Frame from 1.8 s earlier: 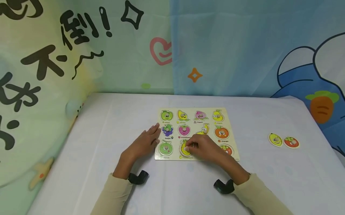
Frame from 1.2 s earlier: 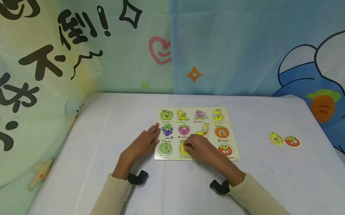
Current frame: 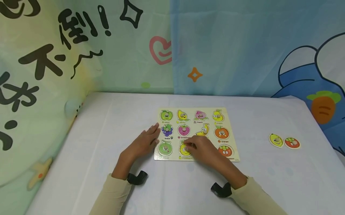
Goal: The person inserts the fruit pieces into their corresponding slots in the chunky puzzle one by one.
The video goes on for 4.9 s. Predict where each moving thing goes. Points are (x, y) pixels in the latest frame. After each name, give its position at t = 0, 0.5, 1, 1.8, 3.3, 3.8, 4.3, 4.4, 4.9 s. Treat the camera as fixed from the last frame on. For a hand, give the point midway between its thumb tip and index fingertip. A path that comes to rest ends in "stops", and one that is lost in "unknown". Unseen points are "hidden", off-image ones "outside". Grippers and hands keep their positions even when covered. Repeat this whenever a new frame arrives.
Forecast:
yellow lemon puzzle piece: (276, 140) (276, 140) (276, 140) hidden (275, 140) (266, 137) (243, 136) (238, 137) (216, 144)
right hand: (191, 144) (202, 139) (220, 138) (266, 133) (280, 139) (271, 135) (249, 136) (244, 136) (223, 143)

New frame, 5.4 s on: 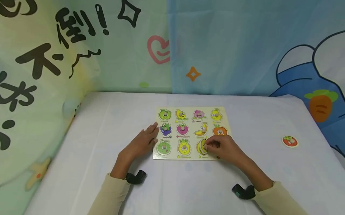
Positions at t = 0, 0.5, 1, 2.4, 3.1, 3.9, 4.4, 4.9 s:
right hand: (211, 145) (209, 146) (207, 147) (218, 143) (246, 135) (283, 131) (295, 135) (294, 140)

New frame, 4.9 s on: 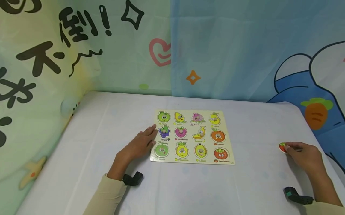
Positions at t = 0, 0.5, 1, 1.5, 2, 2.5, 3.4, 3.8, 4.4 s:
red-orange persimmon puzzle piece: (286, 148) (276, 144) (259, 140) (244, 144) (228, 147) (222, 152) (221, 153) (220, 153) hidden
right hand: (290, 145) (282, 143) (262, 139) (249, 142) (233, 146) (228, 150) (225, 152) (226, 152) unknown

